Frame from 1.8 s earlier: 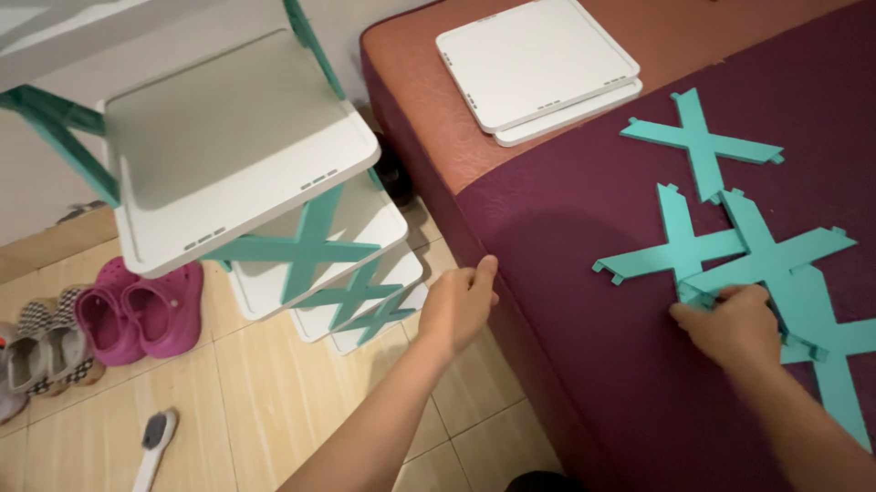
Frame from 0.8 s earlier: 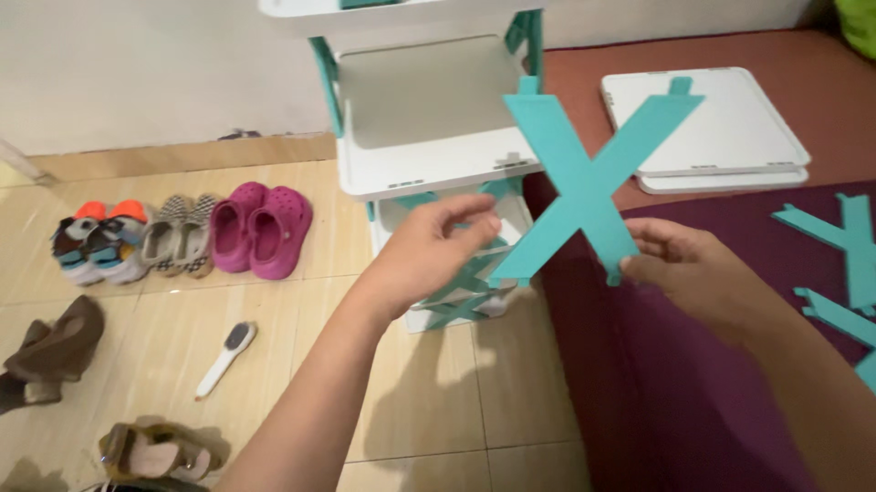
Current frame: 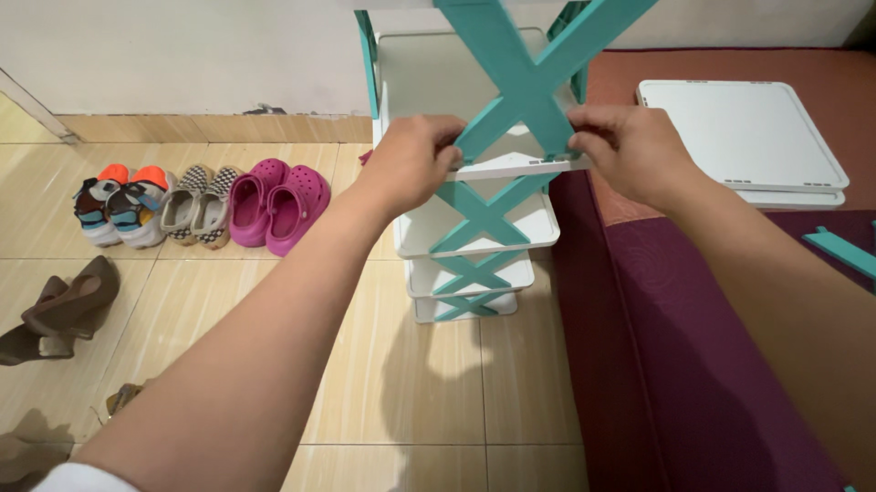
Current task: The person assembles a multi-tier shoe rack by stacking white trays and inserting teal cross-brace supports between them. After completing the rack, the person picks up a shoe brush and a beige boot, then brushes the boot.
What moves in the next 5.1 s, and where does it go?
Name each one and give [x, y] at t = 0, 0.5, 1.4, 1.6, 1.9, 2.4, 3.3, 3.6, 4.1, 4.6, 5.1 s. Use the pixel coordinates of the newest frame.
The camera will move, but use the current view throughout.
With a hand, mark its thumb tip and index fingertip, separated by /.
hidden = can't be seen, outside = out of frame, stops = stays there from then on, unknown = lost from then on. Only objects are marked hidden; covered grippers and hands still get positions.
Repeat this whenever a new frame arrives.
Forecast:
teal cross-brace support: [528, 90] [521, 93] [515, 106] [524, 99] [524, 99] [519, 89] [512, 92] [509, 101] [520, 99] [516, 101] [512, 97]
white and teal multi-tier shoe rack: [476, 191] [476, 191] [476, 191] [476, 191] [476, 191] [476, 191] [489, 173] [489, 173] [494, 174] [497, 175] [490, 171]
left hand: [455, 153]/[470, 137] [447, 156]/[460, 143] [457, 166]/[448, 160] [455, 126]/[447, 90] outside outside [458, 1]/outside [458, 1]/outside [470, 6]/outside [468, 2]/outside outside
right hand: [580, 140]/[569, 119] [571, 142]/[560, 123] [561, 155]/[555, 139] [575, 122]/[589, 91] outside outside outside outside outside outside outside

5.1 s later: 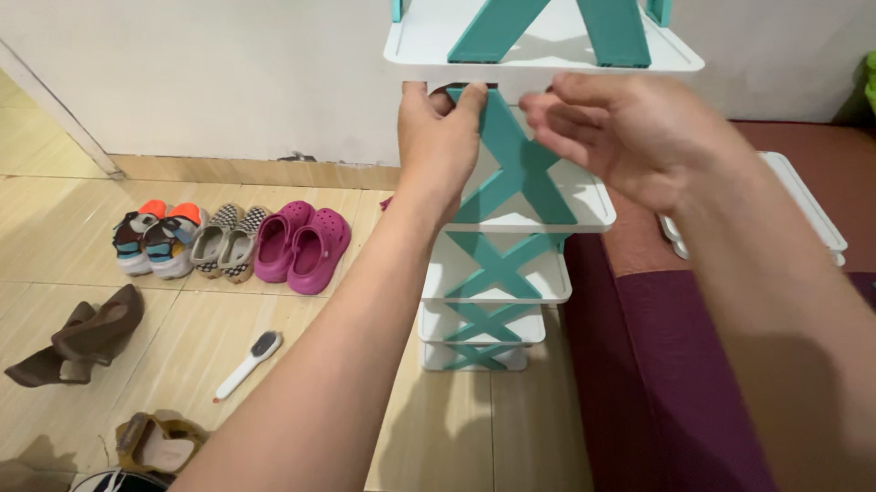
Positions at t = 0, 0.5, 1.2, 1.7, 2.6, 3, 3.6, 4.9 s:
teal cross-brace support: [523, 164] [504, 156] [513, 172] [502, 172] [501, 172] [500, 172] [352, 171] [352, 171]
white and teal multi-tier shoe rack: [504, 225] [500, 221] [514, 230] [508, 226] [505, 230] [503, 230] [498, 230] [464, 231]
left hand: [479, 85]/[457, 65] [587, 116]/[566, 93] [595, 118]/[586, 115] [588, 109]/[576, 116] [587, 114]/[574, 122] [591, 115]/[568, 106] [396, 31]/[373, 23] [512, 210]/[509, 195]
right hand: [576, 79]/[557, 93] [666, 65]/[645, 82] [705, 40]/[685, 53] [673, 68]/[660, 75] [668, 76]/[653, 86] [675, 67]/[661, 82] [675, 34]/[669, 32] [538, 163]/[557, 107]

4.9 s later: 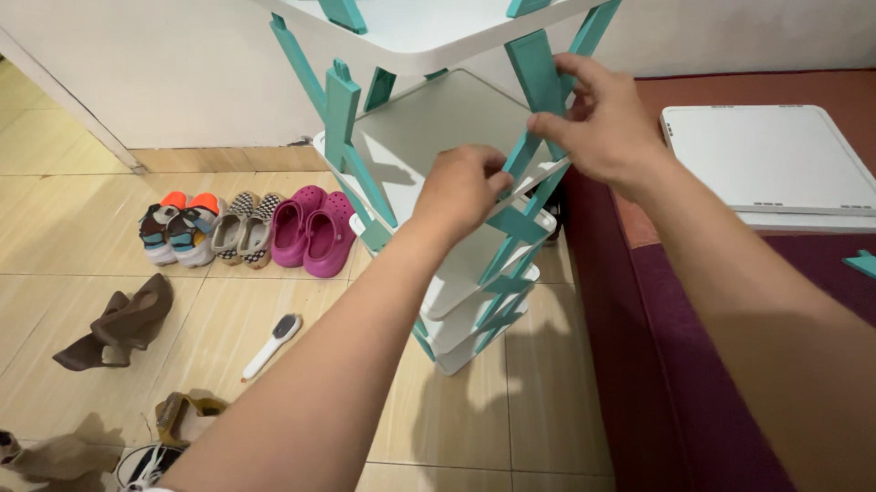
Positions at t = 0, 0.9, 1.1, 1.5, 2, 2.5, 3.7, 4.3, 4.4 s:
teal cross-brace support: [342, 148] [342, 148] [342, 148] [342, 148] [442, 137] [444, 136] [438, 137] [448, 133] [457, 131]
white and teal multi-tier shoe rack: [458, 205] [438, 216] [438, 215] [459, 203] [464, 193] [462, 195] [465, 198] [471, 198] [475, 196]
left hand: [508, 179]/[505, 164] [497, 206]/[487, 197] [493, 212]/[488, 197] [347, 86]/[350, 73] [480, 66]/[464, 50] [488, 70]/[474, 61] [407, 32]/[404, 37] [348, 3]/[379, 12] [351, 3]/[384, 8]
right hand: [533, 127]/[552, 65] [513, 161]/[559, 74] [514, 164]/[564, 79] [542, 126]/[580, 43] [636, 13]/[611, 31] [566, 7]/[559, 22] [564, 13]/[558, 32] [568, 2]/[543, 11] outside/[551, 7]

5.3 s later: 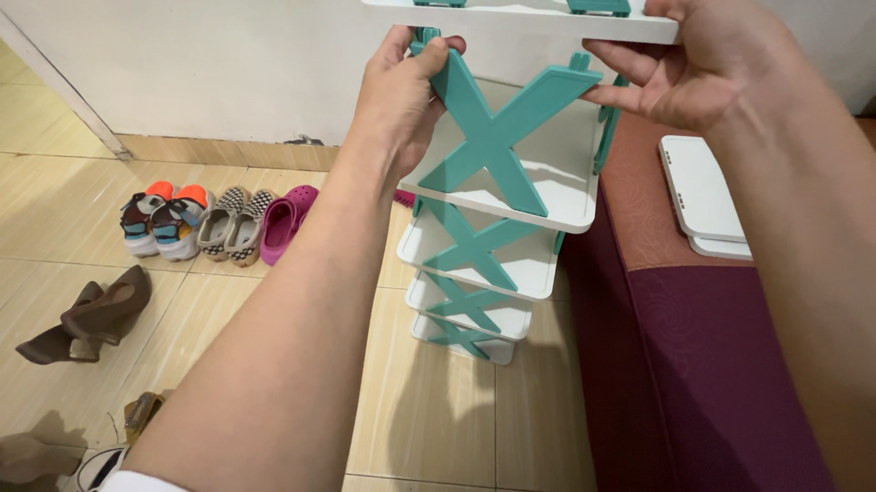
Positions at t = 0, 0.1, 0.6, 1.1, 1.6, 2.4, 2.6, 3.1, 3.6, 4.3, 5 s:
teal cross-brace support: [489, 141] [489, 143] [481, 142] [501, 146] [564, 156] [558, 157] [557, 159] stops
white and teal multi-tier shoe rack: [490, 209] [490, 212] [483, 214] [496, 216] [530, 220] [531, 220] stops
left hand: [440, 40]/[446, 30] [441, 41]/[444, 28] [431, 33]/[436, 24] [455, 34]/[462, 30] [516, 44]/[530, 51] [503, 35]/[487, 27] [504, 42]/[494, 38] [459, 36]/[480, 48] [479, 39]/[470, 45] [547, 33]/[556, 12] [516, 39]/outside
right hand: outside/[617, 1] outside/[614, 4] [641, 11]/[614, 20] [662, 11]/[635, 18] [721, 15]/[687, 25] [705, 31]/[677, 50] [699, 41]/[672, 52] [700, 50]/[669, 51] [728, 30]/[673, 49] [659, 13]/[645, 2] [696, 36]/outside

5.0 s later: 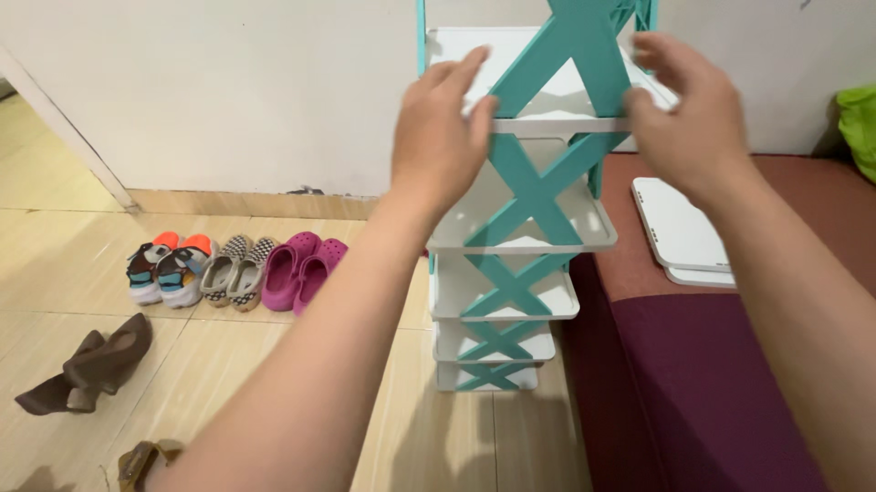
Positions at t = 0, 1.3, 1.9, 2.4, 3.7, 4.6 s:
white and teal multi-tier shoe rack: [515, 246] [509, 250] [526, 234] [504, 229] [489, 239] [477, 219]
left hand: [486, 99]/[482, 53] [536, 68]/[537, 38] [373, 253]/[355, 224] [358, 319]/[353, 293] [410, 166]/[434, 142] [414, 205]/[419, 197]
right hand: [633, 92]/[638, 45] [580, 34]/[575, 47] [548, 255]/[604, 218] [519, 220]/[591, 205] [527, 236]/[560, 213] [573, 192]/[581, 187]

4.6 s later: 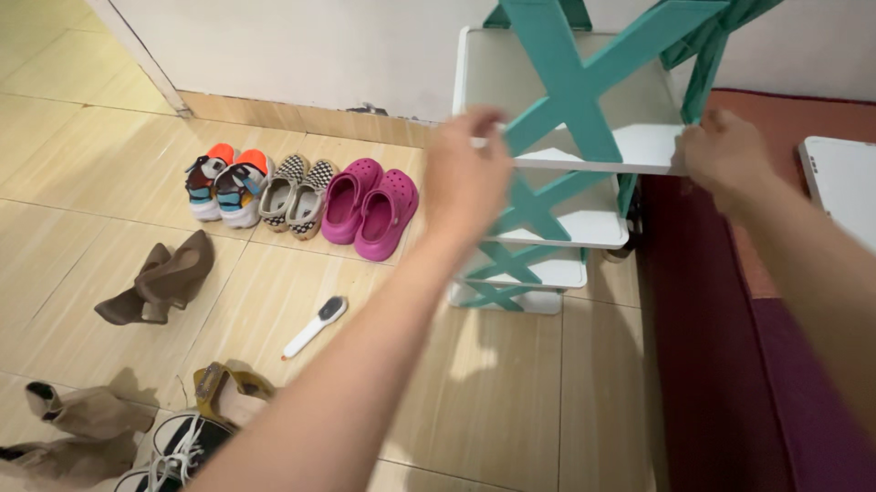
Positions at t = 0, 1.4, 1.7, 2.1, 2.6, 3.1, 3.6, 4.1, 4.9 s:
white and teal multi-tier shoe rack: [554, 157] [541, 180] [539, 176] [546, 201] stops
white shoe brush: [315, 327] [315, 327] [315, 327] [315, 327] [315, 327] [315, 327] [315, 327] [315, 327] [260, 314]
left hand: [491, 135]/[496, 124] [447, 145]/[427, 138] [455, 155]/[443, 140] [333, 265]/[351, 295] [245, 344]/[267, 338] [298, 356]/[314, 349] [290, 387]/[287, 384] [282, 364]/[280, 357] [85, 405]/outside
right hand: [692, 129]/[701, 123] [659, 121]/[661, 112] [654, 128]/[658, 137] [587, 197]/[608, 174] [228, 380]/[212, 316] [414, 342]/[420, 321] [399, 344]/[398, 335] [418, 391]/[423, 387] [297, 346]/[296, 315]

